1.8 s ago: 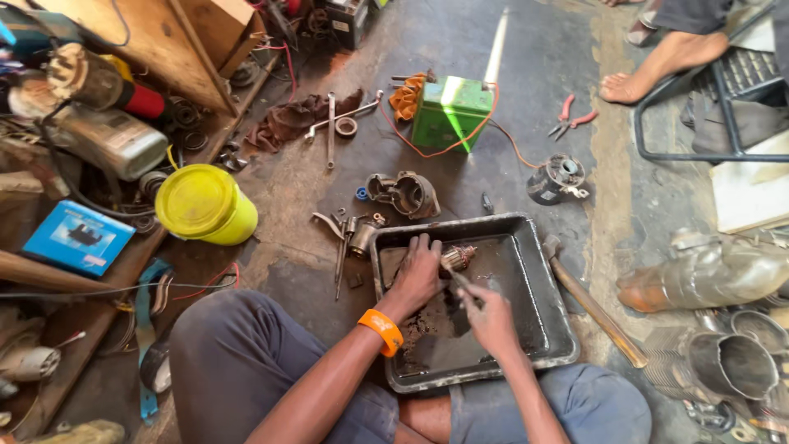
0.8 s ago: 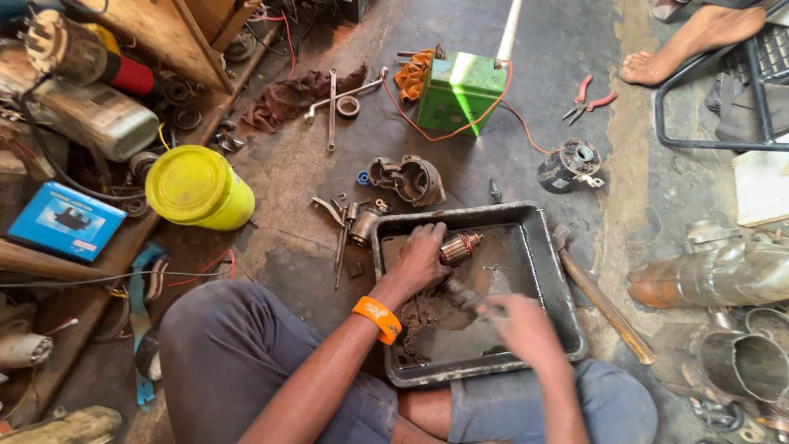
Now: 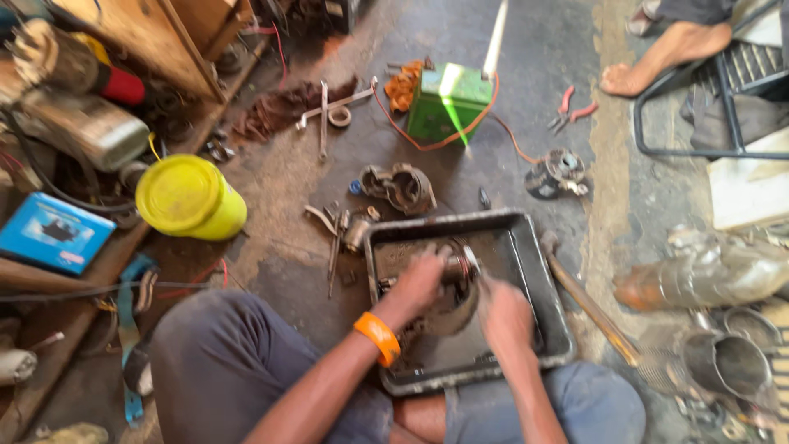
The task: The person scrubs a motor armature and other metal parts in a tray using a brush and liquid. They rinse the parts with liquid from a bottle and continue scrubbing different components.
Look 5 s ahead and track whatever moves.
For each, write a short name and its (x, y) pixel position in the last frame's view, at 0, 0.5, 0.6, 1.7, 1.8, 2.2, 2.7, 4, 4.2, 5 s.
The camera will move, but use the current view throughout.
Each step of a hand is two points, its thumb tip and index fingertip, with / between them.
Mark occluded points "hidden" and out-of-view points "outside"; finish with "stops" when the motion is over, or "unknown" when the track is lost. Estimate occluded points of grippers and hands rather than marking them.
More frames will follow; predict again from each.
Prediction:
copper-wound motor armature: (448, 268) (448, 272) (449, 271) (447, 262) (447, 268) (445, 264) (449, 261) (439, 253) (444, 247) (424, 260)
small scrubbing toothbrush: (482, 281) (483, 278) (492, 284) (496, 303) (500, 304) (479, 344) (471, 347) stops
clear plastic bottle with blue cap: (705, 279) (705, 279) (705, 279) (705, 279) (705, 279) (705, 279) (705, 279) (637, 257) (634, 249) (658, 270)
left hand: (435, 287)/(447, 254) (436, 284)/(447, 255) (437, 283)/(445, 254) (445, 281)/(440, 252) (440, 281)/(441, 253) (437, 283)/(442, 249) (439, 278)/(448, 239) (435, 237)/(443, 222) (434, 247)/(444, 216) (406, 233)/(431, 237)
right hand: (484, 287)/(484, 278) (486, 288)/(486, 281) (488, 293)/(489, 286) (496, 308)/(500, 298) (501, 315)/(507, 301) (498, 370)/(508, 347) (708, 351)/(668, 318) (667, 277)/(639, 265) (656, 277)/(619, 262) (619, 284)/(669, 252)

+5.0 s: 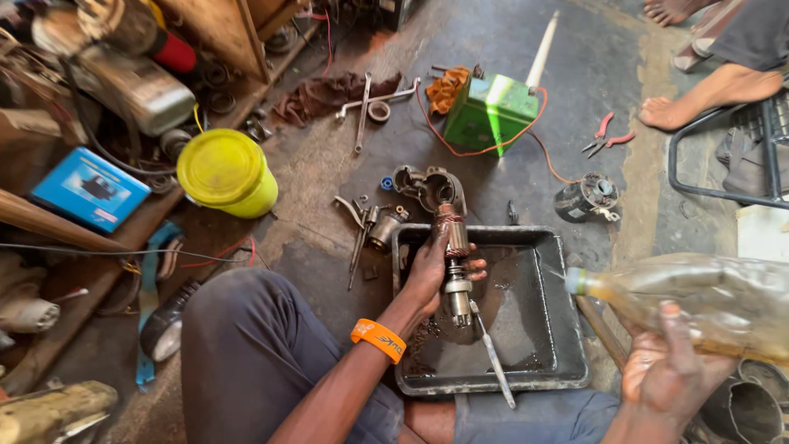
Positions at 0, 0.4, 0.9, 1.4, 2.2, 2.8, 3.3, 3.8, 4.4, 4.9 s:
copper-wound motor armature: (455, 257) (467, 264) (468, 270) (470, 272) (469, 272) (467, 267) (464, 256) (472, 256) (482, 260) (482, 257)
clear plastic bottle with blue cap: (703, 302) (659, 282) (658, 278) (647, 278) (641, 276) (644, 270) (633, 272) (719, 288) (710, 285) (690, 284)
left hand: (442, 228)/(464, 235) (463, 239)/(476, 254) (464, 249)/(473, 251) (471, 250)/(474, 253) (475, 257)/(476, 260) (467, 248)/(479, 262) (475, 267)/(468, 256) (482, 268)/(478, 242) (480, 259)/(490, 257) (482, 262)/(486, 239)
right hand: (662, 311)/(718, 286) (609, 301)/(674, 266) (614, 301)/(668, 267) (600, 304)/(644, 266) (607, 304)/(625, 271) (648, 293)/(622, 268) (643, 287)/(615, 261) (631, 307)/(658, 280) (616, 308)/(657, 272) (622, 306)/(668, 274)

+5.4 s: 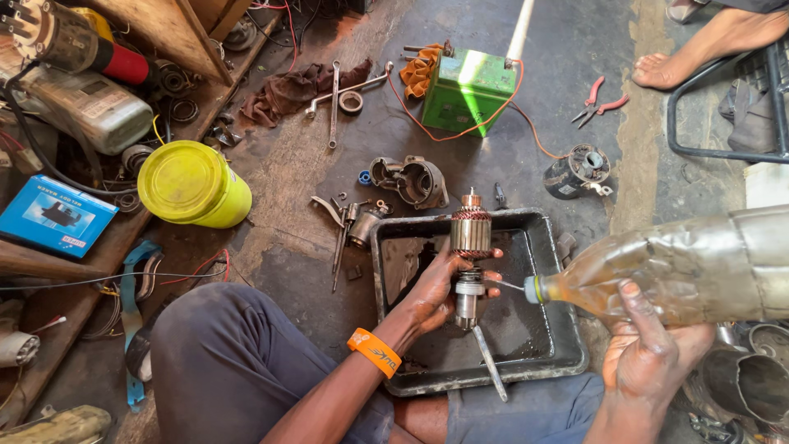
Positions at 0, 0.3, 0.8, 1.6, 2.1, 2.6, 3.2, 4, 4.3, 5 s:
copper-wound motor armature: (470, 253) (469, 253) (466, 248) (465, 254) (470, 281) (470, 281) (468, 249) (464, 299) stops
clear plastic bottle with blue cap: (678, 271) (681, 272) (677, 279) (621, 250) (692, 291) (700, 283) (725, 259) (712, 268) (704, 257) (695, 264)
left hand: (470, 265)/(477, 229) (461, 252)/(491, 246) (462, 248)/(476, 235) (476, 247)/(476, 241) (483, 244)/(490, 260) (470, 249)/(478, 254) (481, 218)/(488, 232) (470, 254)/(475, 274) (460, 245)/(473, 273) (472, 250)/(473, 274)
right hand: (625, 292)/(671, 263) (630, 291)/(686, 264) (641, 304)/(681, 266) (613, 280)/(600, 256) (652, 303)/(728, 272) (658, 293)/(721, 261) (639, 230)/(664, 215) (636, 289)/(663, 273) (635, 283)/(661, 265) (626, 290)/(652, 266)

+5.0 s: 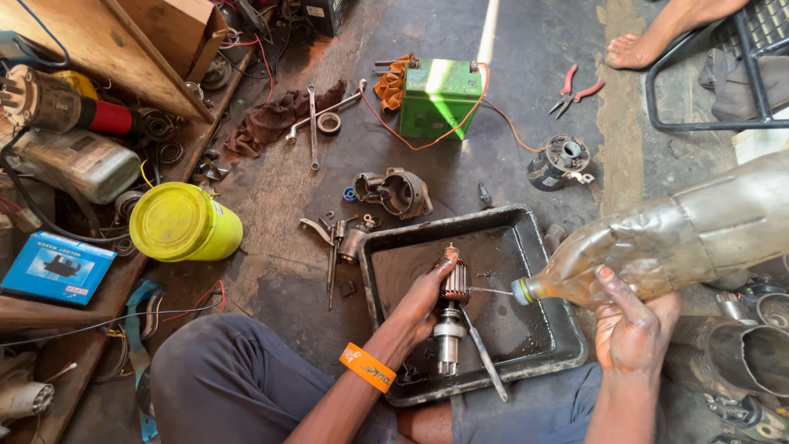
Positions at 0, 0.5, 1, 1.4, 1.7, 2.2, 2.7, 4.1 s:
copper-wound motor armature: (451, 303) (451, 302) (450, 299) (445, 297) (449, 298) (456, 297) (464, 291) (467, 295)
clear plastic bottle with blue cap: (666, 244) (647, 243) (640, 253) (646, 262) (660, 268) (681, 275) (670, 277) (666, 271)
left hand: (454, 257)/(460, 280) (447, 257)/(456, 278) (435, 257)/(450, 271) (433, 255)/(453, 274) (452, 257)/(459, 277) (489, 294)/(477, 287) (497, 306)/(463, 264) (499, 315)/(467, 268)
right hand: (604, 278)/(626, 252) (588, 280)/(616, 249) (585, 288)/(623, 256) (600, 301)/(661, 255) (621, 289)/(689, 248) (657, 292)/(719, 263) (644, 298)/(709, 259) (631, 289)/(703, 252)

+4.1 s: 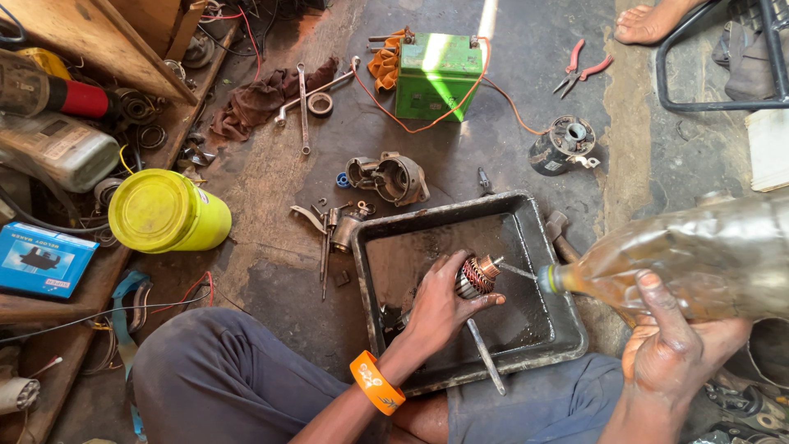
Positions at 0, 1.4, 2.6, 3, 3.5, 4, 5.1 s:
copper-wound motor armature: (469, 282) (459, 301) (446, 288) (454, 291) (468, 297) (460, 295) (463, 287)
clear plastic bottle with blue cap: (684, 263) (688, 268) (631, 264) (631, 255) (657, 264) (647, 266) (684, 263)
left hand: (502, 303)/(469, 255) (455, 246)/(477, 268) (437, 251)/(435, 262) (448, 261)/(448, 268) (478, 300)/(471, 259) (481, 288)/(449, 264) (486, 307)/(453, 259)
right hand: (645, 281)/(725, 243) (664, 290)/(703, 247) (613, 309)/(635, 262) (602, 300)/(634, 254) (639, 283)/(690, 241) (640, 300)/(682, 251) (677, 281)/(696, 259)

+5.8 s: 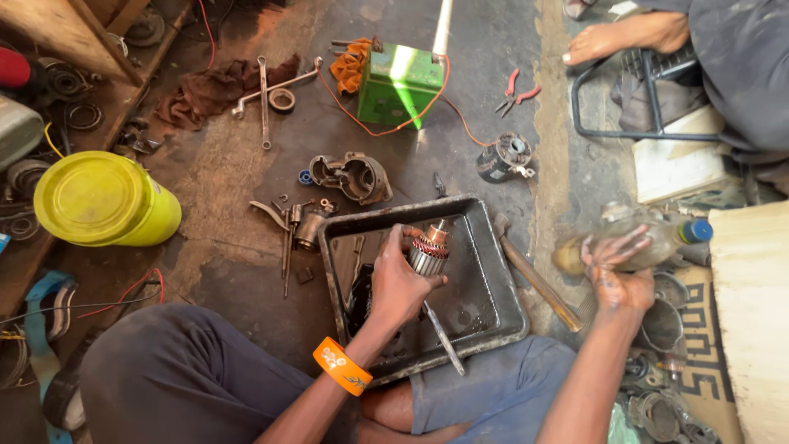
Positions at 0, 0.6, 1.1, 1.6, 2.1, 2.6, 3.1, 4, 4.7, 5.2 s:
copper-wound motor armature: (425, 259) (421, 255) (440, 250) (450, 272) (432, 265) (478, 271) (435, 263) (411, 254) (213, 208) (202, 227)
clear plastic bottle with blue cap: (631, 247) (644, 281) (644, 339) stops
left hand: (446, 278)/(415, 235) (440, 276)/(409, 234) (463, 278)/(439, 222) (478, 302)/(459, 231) (421, 236)/(426, 239) (490, 300)/(460, 237) (421, 240)/(425, 243) (418, 235)/(404, 221) (242, 194)/(218, 183) (214, 211)/(213, 207)
right hand: (655, 243)/(593, 234) (655, 278)/(607, 250) (616, 304)/(576, 283) (573, 318)/(537, 307) (579, 311)/(546, 302) (573, 310)/(543, 301) (566, 306)/(538, 295) (571, 310)/(542, 300) (546, 306)/(524, 304) (553, 314)/(530, 308)

